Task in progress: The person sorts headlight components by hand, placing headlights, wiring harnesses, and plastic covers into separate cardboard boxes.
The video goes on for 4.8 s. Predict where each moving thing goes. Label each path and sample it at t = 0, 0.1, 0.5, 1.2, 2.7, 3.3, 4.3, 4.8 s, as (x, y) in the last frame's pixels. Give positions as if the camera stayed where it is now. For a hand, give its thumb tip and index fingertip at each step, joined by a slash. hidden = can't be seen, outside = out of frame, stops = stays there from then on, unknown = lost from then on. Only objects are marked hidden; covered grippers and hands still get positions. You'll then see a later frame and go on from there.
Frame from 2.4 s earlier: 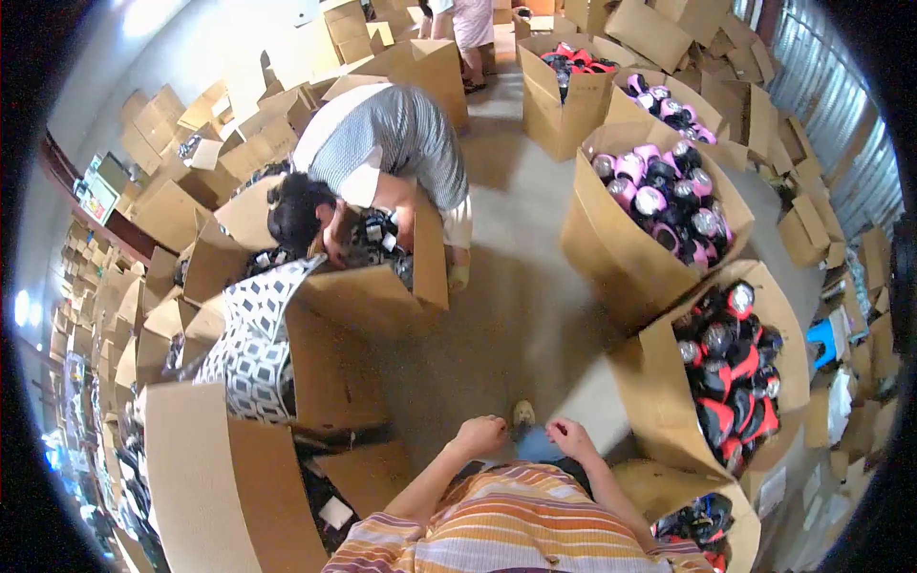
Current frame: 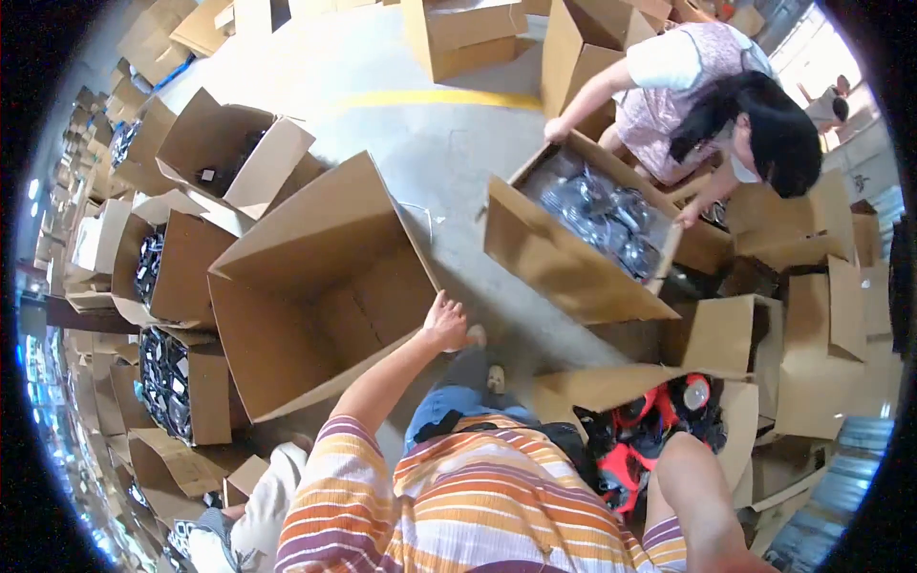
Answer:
empty cardboard box: (324, 291) (316, 292) (310, 275) (312, 228) (291, 241) stops
left hand: (473, 347)/(461, 327) (465, 337)/(450, 320) (454, 325)/(445, 326) (423, 199)/(420, 213) (324, 51)/(326, 59) (328, 63)/(332, 67) (258, 48)/(264, 48) (217, 66)/(220, 66)

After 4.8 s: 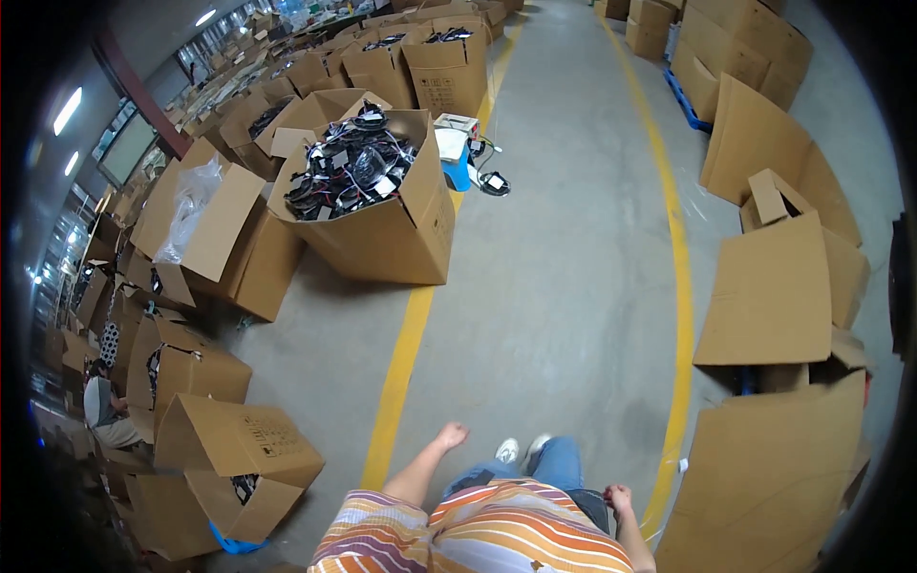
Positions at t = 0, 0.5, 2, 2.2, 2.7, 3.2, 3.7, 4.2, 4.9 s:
large cardboard box with a few headlights: (330, 115) (330, 115) (330, 115) (330, 115) (330, 115) (336, 115) (353, 130) (361, 132) (347, 139)
left hand: (468, 429)/(465, 438) (611, 125)/(609, 114) (438, 86)/(438, 90) (428, 86)/(430, 90) (390, 99)/(393, 104) (328, 129)/(322, 139) (316, 143)/(314, 150) (365, 166)/(361, 172) (351, 159)/(351, 165)
right hand: (610, 487)/(605, 490) (659, 306)/(656, 312) (515, 93)/(518, 95) (521, 80)/(525, 83) (414, 86)/(420, 87) (366, 89)/(372, 86) (363, 93)/(369, 94) (410, 114)/(412, 115) (449, 103)/(450, 107)

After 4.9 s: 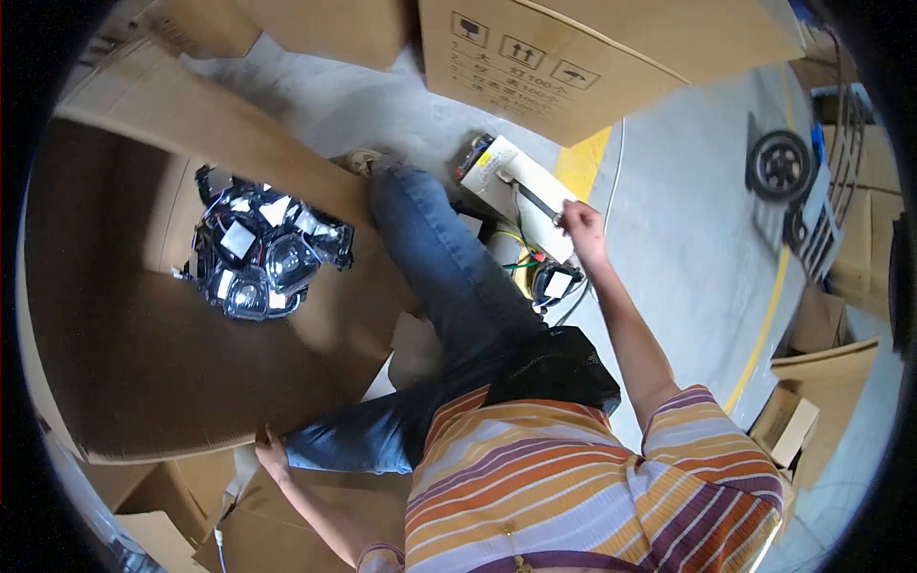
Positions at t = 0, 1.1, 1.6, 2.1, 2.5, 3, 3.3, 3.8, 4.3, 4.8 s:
large cardboard box with a few headlights: (215, 258) (204, 281) stops
white test lead connector: hidden (550, 209) (399, 369) (393, 348) (386, 346) (389, 356) (391, 374) (388, 389) (350, 394) (340, 394)
black headlight with clear lens and wires: (291, 262) (291, 262) (291, 262) (294, 267) (302, 287) (348, 299) (351, 308) (273, 341) (287, 369) (291, 387)
left hand: (266, 426)/(269, 425) (335, 377)/(333, 373) (301, 314)/(300, 314) (311, 272)/(294, 268) (315, 283)/(307, 280) (336, 291)/(326, 293) (346, 265)/(336, 273) (283, 336)/(289, 318) (320, 398)/(322, 380) (332, 421)/(327, 404)
right hand: (563, 205)/(556, 217) (558, 215)/(539, 229) (409, 366)/(409, 363) (399, 347)/(405, 350) (391, 345)/(396, 347) (396, 355)/(400, 354) (397, 366)/(398, 362) (396, 386)/(396, 378) (354, 388)/(351, 383) (343, 385)/(343, 380)

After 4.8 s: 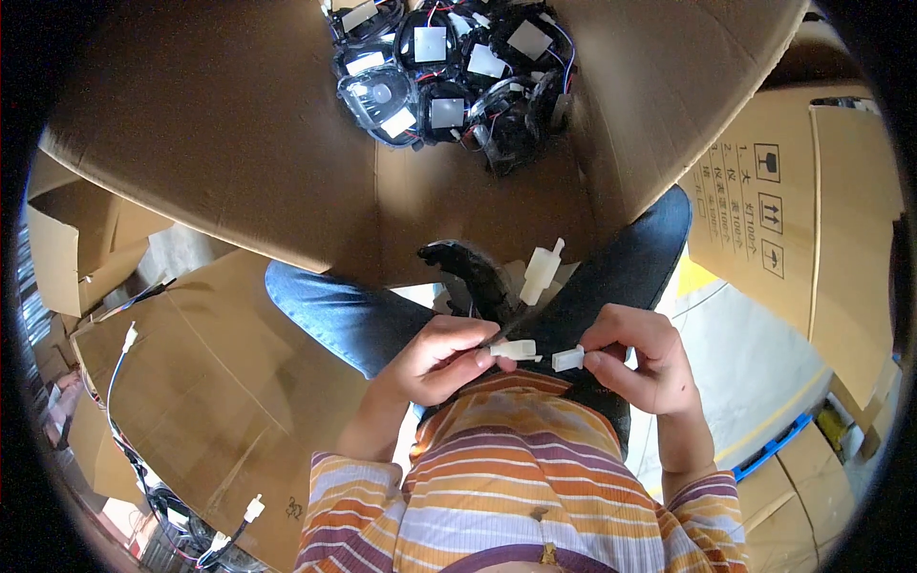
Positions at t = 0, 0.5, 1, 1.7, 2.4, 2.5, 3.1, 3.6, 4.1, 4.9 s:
white test lead connector: (567, 360) (555, 381) (549, 362) (553, 368) (580, 392) (579, 395) (563, 403) (580, 403) (561, 346) (638, 326)
black headlight with clear lens and wires: (470, 279) (489, 290) (490, 289) (510, 299) (493, 284) (498, 288) (499, 301) (510, 303) (568, 289) (468, 225)
left hand: (492, 358)/(508, 339) (486, 382)/(502, 360) (506, 359)/(506, 364) (517, 366)/(518, 368) (504, 381)/(522, 355) (507, 390)/(523, 367) (510, 409)/(503, 414) (522, 417)/(520, 424) (516, 343)/(512, 276) (452, 273)/(453, 253)
right hand: (588, 359)/(589, 352) (580, 385)/(584, 377) (572, 373)/(577, 363) (574, 373)/(572, 365) (601, 394)/(596, 389) (600, 397)/(598, 392) (582, 406)/(590, 396) (596, 411)/(602, 398) (577, 351)/(570, 350) (645, 327)/(632, 325)

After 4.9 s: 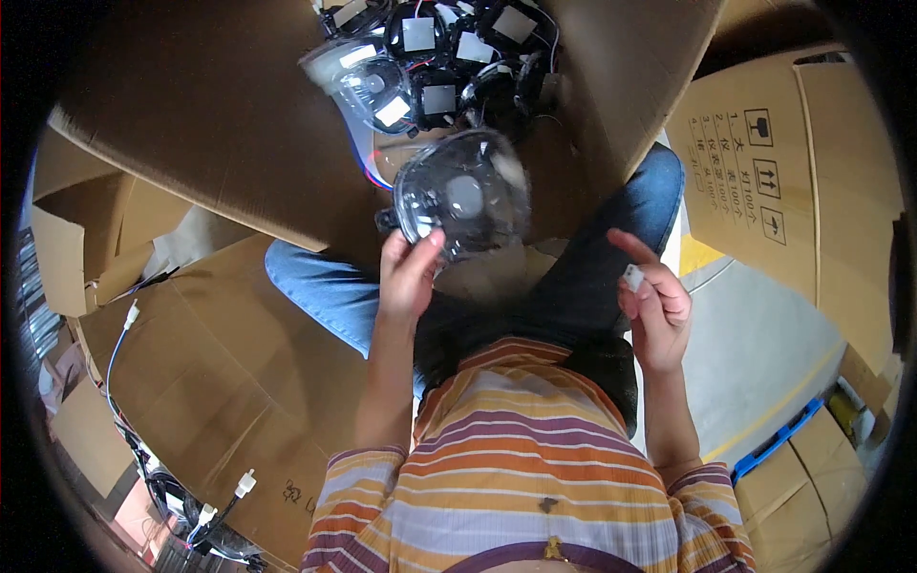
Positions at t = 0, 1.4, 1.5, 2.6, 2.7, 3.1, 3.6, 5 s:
white test lead connector: (632, 278) (535, 333) (530, 332) (550, 290) (554, 289) (570, 302) (570, 327) (584, 338)
black headlight with clear lens and wires: (458, 195) (149, 493) (145, 483) stops
black headlight with clear lens and wires: (497, 100) (497, 100) (497, 100) (489, 127) (499, 120) (490, 80) (496, 113) (547, 228)
left hand: (442, 238)/(443, 220) (146, 472)/(130, 472) (170, 426)/(151, 419) (467, 166)/(469, 150) (468, 157)/(468, 145) (450, 123)/(468, 114) (458, 235)/(503, 202) (532, 342)/(540, 334)
right hand: (639, 279)/(625, 276) (561, 332)/(557, 326) (561, 330)/(557, 324) (568, 295)/(564, 291) (572, 295)/(567, 293) (585, 306)/(581, 303) (586, 335)/(581, 330) (606, 341)/(607, 333)

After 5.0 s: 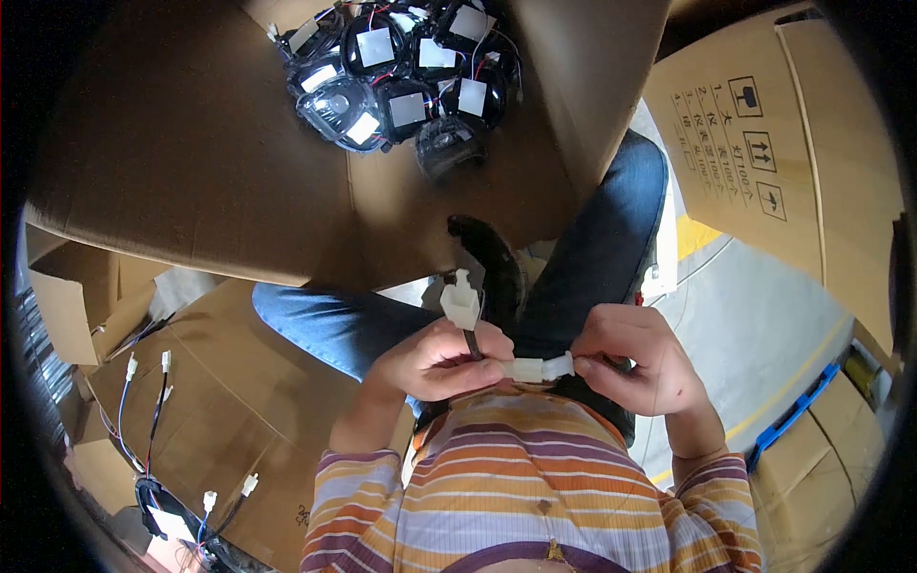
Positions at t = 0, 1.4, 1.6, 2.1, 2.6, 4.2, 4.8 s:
white test lead connector: (557, 367) (591, 352) (587, 353) (568, 355) (560, 342) (550, 316) (563, 292)
black headlight with clear lens and wires: (490, 268) (471, 262) (463, 259) (482, 271) (474, 260) (359, 236) outside
left hand: (503, 375)/(511, 365) (482, 343)/(496, 330) (478, 342)/(486, 336) (484, 358)/(485, 361) (492, 342)/(492, 354) (350, 288)/(346, 276) outside
right hand: (582, 368)/(582, 359) (610, 345)/(610, 342) (607, 346)/(609, 340) (593, 352)/(596, 349) (586, 344)/(593, 333) (572, 317)/(571, 312) (576, 292)/(577, 289)

